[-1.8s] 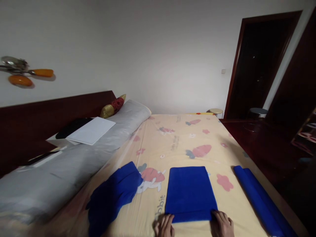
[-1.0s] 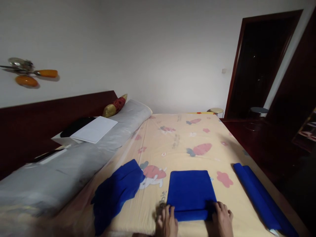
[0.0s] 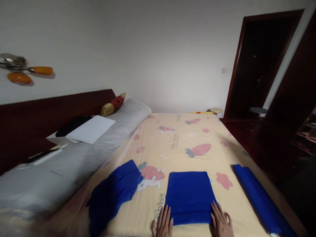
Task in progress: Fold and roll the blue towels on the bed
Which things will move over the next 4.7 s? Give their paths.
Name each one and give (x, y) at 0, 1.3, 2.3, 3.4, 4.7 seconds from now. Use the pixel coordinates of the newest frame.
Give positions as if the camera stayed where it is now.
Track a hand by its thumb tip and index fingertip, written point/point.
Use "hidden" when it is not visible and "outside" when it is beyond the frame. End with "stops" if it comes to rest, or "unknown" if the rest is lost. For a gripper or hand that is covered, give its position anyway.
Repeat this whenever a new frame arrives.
blue towel: (190, 197) (190, 197) (189, 191) (190, 191) (190, 197)
right hand: (212, 217)/(210, 204) (216, 225)/(212, 213) (196, 208)/(193, 198) (213, 211)/(209, 200) (194, 218)/(191, 209)

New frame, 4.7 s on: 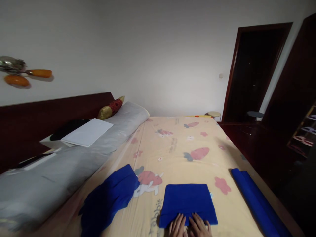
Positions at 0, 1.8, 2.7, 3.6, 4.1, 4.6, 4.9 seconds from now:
blue towel: (188, 204) (187, 202) (185, 194) (187, 198) (187, 204) stops
left hand: (182, 231)/(187, 219) (164, 206)/(167, 199) (169, 182)/(165, 183) (166, 200)/(168, 191) unknown
right hand: (193, 226)/(190, 216) (208, 200)/(206, 195) (206, 182)/(205, 184) (208, 200)/(206, 192) (207, 227)/(201, 215) (204, 213)/(201, 209) (205, 216)/(202, 212)

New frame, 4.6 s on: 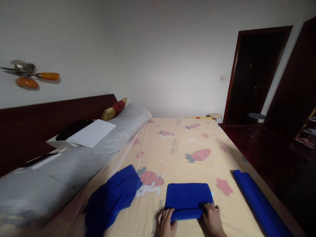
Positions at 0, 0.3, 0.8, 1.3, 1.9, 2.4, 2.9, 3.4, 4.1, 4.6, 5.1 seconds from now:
blue towel: (189, 200) (189, 202) (192, 207) (191, 209) (191, 210) (191, 209) (190, 210) (191, 208) (190, 205) (190, 205) (189, 207)
left hand: (171, 222)/(175, 211) (164, 230)/(172, 217) (183, 228)/(188, 213) (174, 223)/(178, 210) (178, 220)/(181, 209) (177, 216)/(177, 203) (173, 216)/(173, 203) (170, 235)/(174, 215) (184, 216)/(187, 204) (190, 216)/(191, 204) (168, 213)/(167, 201)
right hand: (206, 212)/(202, 209) (207, 216)/(203, 212) (198, 226)/(192, 215) (206, 225)/(203, 213) (206, 221)/(203, 209) (207, 217)/(203, 210) (209, 216)/(207, 203) (215, 231)/(210, 215) (197, 217)/(192, 206) (192, 218)/(190, 205) (206, 213)/(204, 203)

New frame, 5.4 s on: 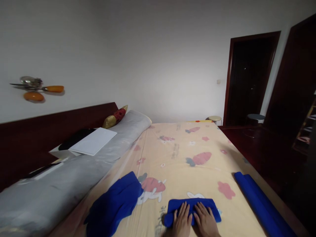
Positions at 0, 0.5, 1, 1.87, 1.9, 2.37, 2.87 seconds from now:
left hand: (188, 216)/(188, 205) (178, 212)/(178, 201) (169, 234)/(174, 213) (186, 220)/(186, 201) stops
right hand: (197, 215)/(194, 207) (208, 210)/(206, 201) (215, 224)/(212, 211) (205, 217)/(198, 201) (204, 217)/(198, 201) unknown

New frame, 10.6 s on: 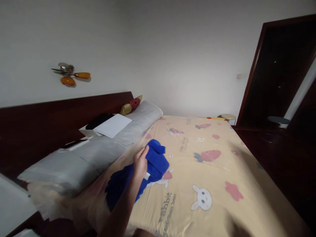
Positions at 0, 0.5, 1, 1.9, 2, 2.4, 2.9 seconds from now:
blue towel: (153, 165) (220, 213) (201, 229) (203, 236) (205, 235) (215, 229) (220, 199)
left hand: (148, 147)/(151, 148) (205, 203)/(200, 214) (202, 213)/(205, 207) (201, 209)/(200, 213) (198, 207)/(197, 212) (186, 220)/(190, 205) (160, 182)/(165, 179)

